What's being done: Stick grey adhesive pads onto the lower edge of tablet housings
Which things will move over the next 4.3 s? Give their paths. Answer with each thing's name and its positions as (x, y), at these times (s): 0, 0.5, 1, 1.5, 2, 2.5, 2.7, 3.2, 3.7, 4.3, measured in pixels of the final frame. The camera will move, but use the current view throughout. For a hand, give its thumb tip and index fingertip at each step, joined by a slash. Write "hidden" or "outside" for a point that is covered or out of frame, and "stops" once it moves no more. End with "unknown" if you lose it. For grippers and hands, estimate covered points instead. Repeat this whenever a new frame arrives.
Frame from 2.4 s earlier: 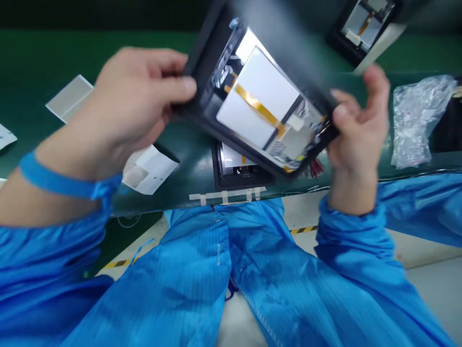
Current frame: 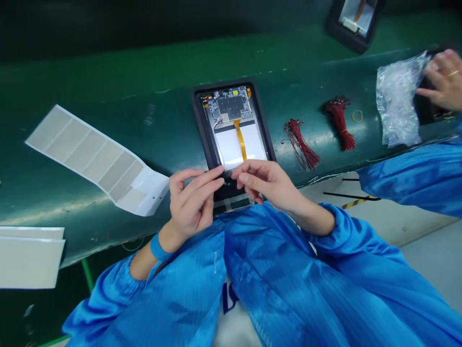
backing strip of grey adhesive pads: (97, 161) (97, 161) (91, 168) (108, 166) stops
left hand: (210, 190)/(224, 181) (185, 206)/(193, 192) (146, 207)/(139, 189) (146, 209)/(137, 194) (247, 170)/(252, 168) (269, 159)/(266, 161) (259, 157)/(255, 161) (238, 175)/(241, 176) (246, 177)/(252, 172) (245, 171)/(247, 170)
right hand: (235, 175)/(238, 180) (194, 202)/(211, 197) unknown

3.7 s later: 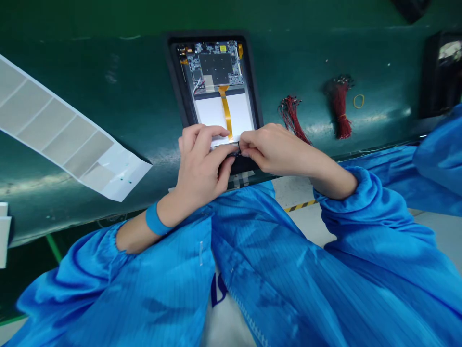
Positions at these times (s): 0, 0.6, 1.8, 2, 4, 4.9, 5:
backing strip of grey adhesive pads: (61, 133) (61, 133) (61, 133) (61, 133) (65, 143) (85, 151) (77, 154)
left hand: (230, 158)/(237, 153) (228, 150)/(231, 149) (230, 159)/(244, 156) (236, 159)/(247, 155) (96, 186)/(81, 174) unknown
right hand: (248, 150)/(244, 156) (251, 151)/(251, 156) (251, 152)/(243, 153) (251, 152)/(242, 151) (181, 83)/(159, 79) (78, 160)/(81, 164) (73, 165)/(84, 165)

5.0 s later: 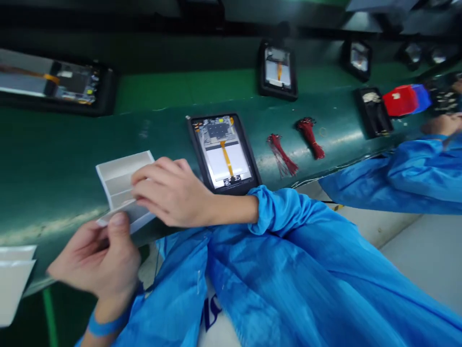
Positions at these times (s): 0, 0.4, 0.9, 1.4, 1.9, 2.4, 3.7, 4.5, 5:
backing strip of grey adhesive pads: (128, 190) (128, 194) (103, 184) (120, 172) stops
grey adhesive pad: (128, 210) (204, 158) (206, 172) (227, 182) (228, 182) (233, 181) hidden (230, 181) (230, 181)
left hand: (135, 213)/(134, 220) (134, 221)/(137, 216) (137, 221)/(108, 206) (216, 195)/(219, 183) (223, 194)/(229, 183) (220, 199)/(227, 182) (243, 168)/(240, 167) (232, 191)/(240, 185) (234, 189)/(244, 183)
right hand: (142, 195)/(138, 196) (215, 157)/(217, 160) (216, 179)/(217, 171) (232, 178)/(235, 181) (236, 179)/(237, 181) (272, 158)/(279, 162) (251, 167)/(252, 172) (248, 181)/(246, 184) (248, 179)/(245, 181)

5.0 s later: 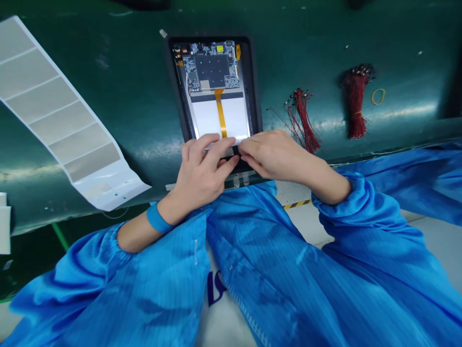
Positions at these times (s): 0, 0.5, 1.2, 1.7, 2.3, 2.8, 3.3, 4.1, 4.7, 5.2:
open tablet housing in black tray: (215, 98) (215, 98) (215, 98) (215, 98) (215, 98) (215, 98) (215, 98) outside outside outside
open tablet housing in black tray: outside outside outside outside outside outside outside outside outside (211, 113)
backing strip of grey adhesive pads: (59, 118) (59, 118) (59, 118) (59, 118) (59, 118) (59, 118) (59, 118) (59, 118) (59, 118) (75, 132)
left hand: (225, 164)/(240, 157) (170, 57)/(173, 54) (202, 59)/(180, 40) (169, 43)/(163, 49) (198, 67)/(175, 35) (79, 144)/(82, 120) (106, 165)/(123, 146) outside (163, 60)/(153, 59) (124, 209)/(88, 196)
right hand: (245, 154)/(241, 154) (241, 158)/(240, 158) (242, 159)/(240, 159) (242, 159)/(240, 158) (244, 158)/(240, 158) (272, 130)/(269, 123) (259, 115)/(263, 112) outside outside (134, 166)/(132, 161)

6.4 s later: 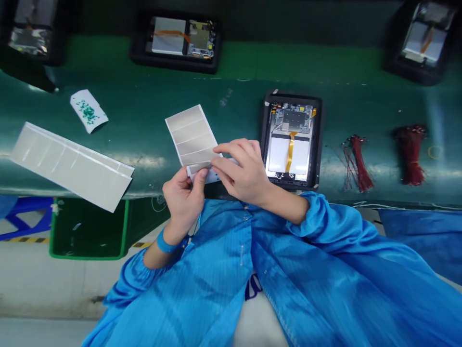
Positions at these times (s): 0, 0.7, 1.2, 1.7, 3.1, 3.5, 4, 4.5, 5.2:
backing strip of grey adhesive pads: (195, 143) (213, 134) stops
grey adhesive pad: (202, 166) (282, 175) (281, 175) (290, 173) stops
left hand: (207, 169)/(206, 173) (264, 184)/(273, 170) (270, 185)/(278, 173) (276, 175)/(285, 169) (282, 191)/(288, 184) (289, 180)/(290, 170) (261, 105)/(252, 100) (268, 106)/(260, 102) unknown
right hand: (215, 165)/(209, 167) (289, 173)/(291, 178) (287, 174)/(288, 179) (333, 144)/(331, 147) (300, 179)/(294, 181) (304, 187)/(301, 186) (301, 186)/(294, 186) (299, 186)/(292, 186) (339, 172)/(331, 166)

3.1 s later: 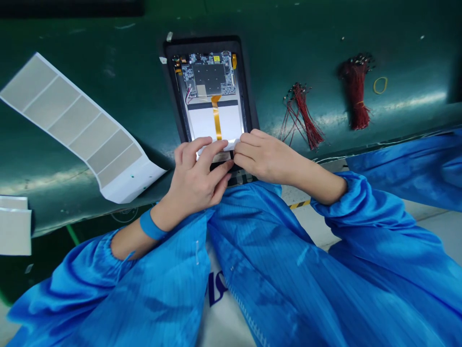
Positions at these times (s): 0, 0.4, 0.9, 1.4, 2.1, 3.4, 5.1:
backing strip of grey adhesive pads: (81, 127) (81, 127) (81, 127) (81, 127) (81, 127) (81, 127) (67, 174)
left hand: (225, 176)/(230, 167) (219, 165)/(220, 152) (157, 67)/(142, 62) (177, 67)/(165, 63) unknown
right hand: (235, 159)/(236, 161) (245, 167)/(244, 165) (239, 167)/(236, 168) (238, 167)/(234, 168) (278, 139)/(270, 134) unknown

